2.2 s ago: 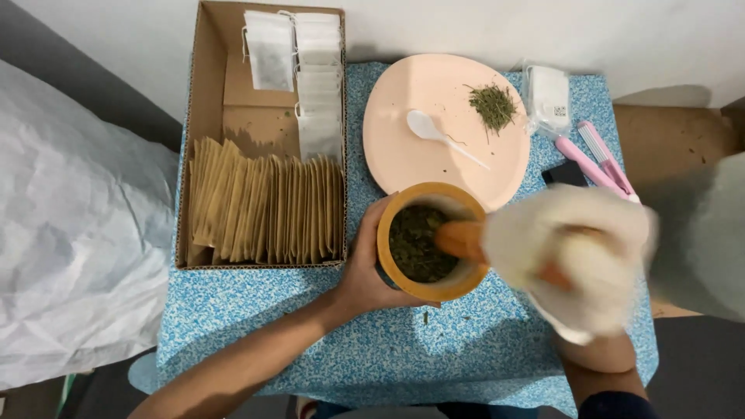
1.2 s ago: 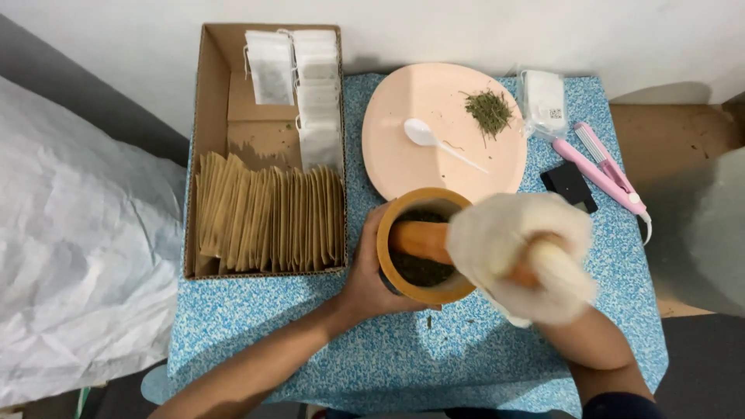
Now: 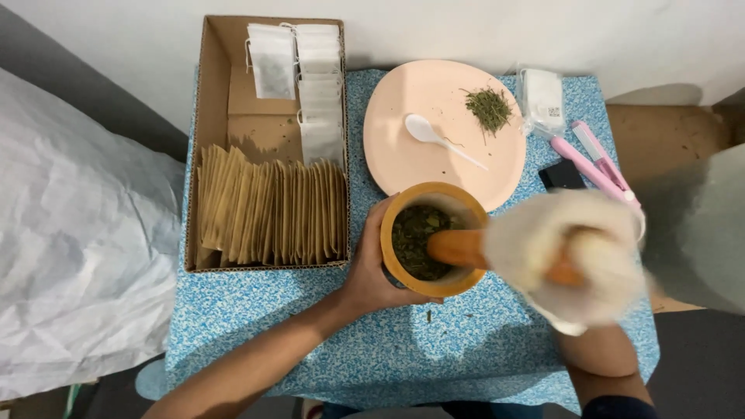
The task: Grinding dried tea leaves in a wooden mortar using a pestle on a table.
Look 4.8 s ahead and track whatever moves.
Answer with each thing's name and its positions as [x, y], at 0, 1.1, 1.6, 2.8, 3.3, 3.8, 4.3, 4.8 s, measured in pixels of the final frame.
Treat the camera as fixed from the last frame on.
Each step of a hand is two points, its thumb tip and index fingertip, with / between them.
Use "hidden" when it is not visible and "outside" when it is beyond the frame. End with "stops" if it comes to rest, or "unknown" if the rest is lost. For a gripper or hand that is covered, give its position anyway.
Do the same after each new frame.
wooden pestle: [491, 251] [452, 267] [467, 249] [478, 245] [476, 250] [468, 244] stops
right hand: [544, 246]/[529, 259] [516, 280]/[485, 299] [544, 247]/[490, 278] [520, 246]/[493, 239] [541, 223]/[499, 253] [517, 215]/[469, 259] [498, 215]/[449, 245] [506, 228]/[474, 254]

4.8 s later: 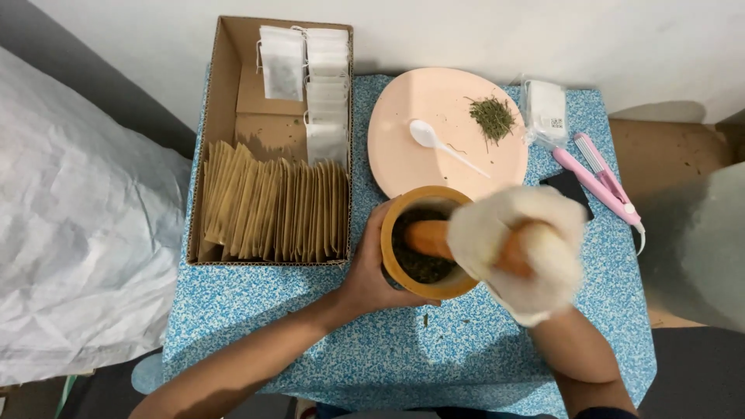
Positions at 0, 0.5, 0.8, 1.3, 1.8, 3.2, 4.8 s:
wooden pestle: [464, 242] [451, 248] [451, 237] [463, 243] [471, 263] [479, 249] [476, 237]
right hand: [505, 232]/[472, 257] [494, 241]/[449, 267] [516, 231]/[456, 252] [496, 233]/[455, 253] [550, 266]/[501, 284] [527, 223]/[474, 259] [542, 225]/[518, 227]

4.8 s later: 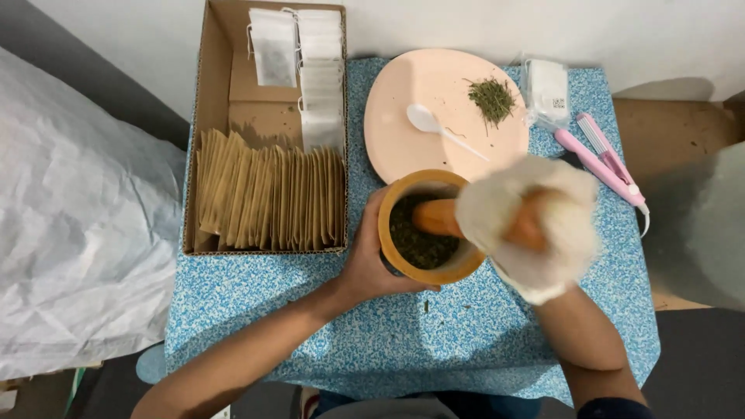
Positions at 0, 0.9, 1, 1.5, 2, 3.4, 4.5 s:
wooden pestle: [471, 219] [472, 229] [446, 218] [452, 235] [459, 249] [483, 253] [458, 224]
right hand: [539, 204]/[515, 207] [490, 208]/[450, 214] [495, 211]/[455, 212] [510, 243]/[441, 239] [497, 257]/[472, 266] [516, 239]/[487, 264] [535, 191]/[482, 213]

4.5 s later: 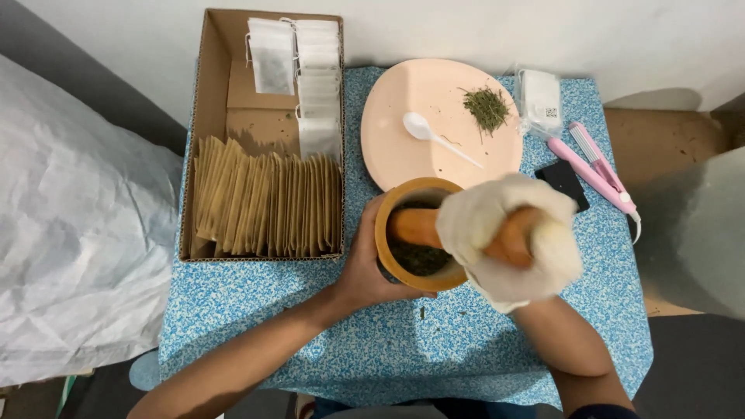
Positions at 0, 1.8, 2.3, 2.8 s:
wooden pestle: [454, 230] [451, 209] [436, 201] [443, 203]
right hand: [528, 199]/[477, 220] [511, 172]/[459, 207] [479, 183]/[439, 219] [502, 185]/[453, 222]

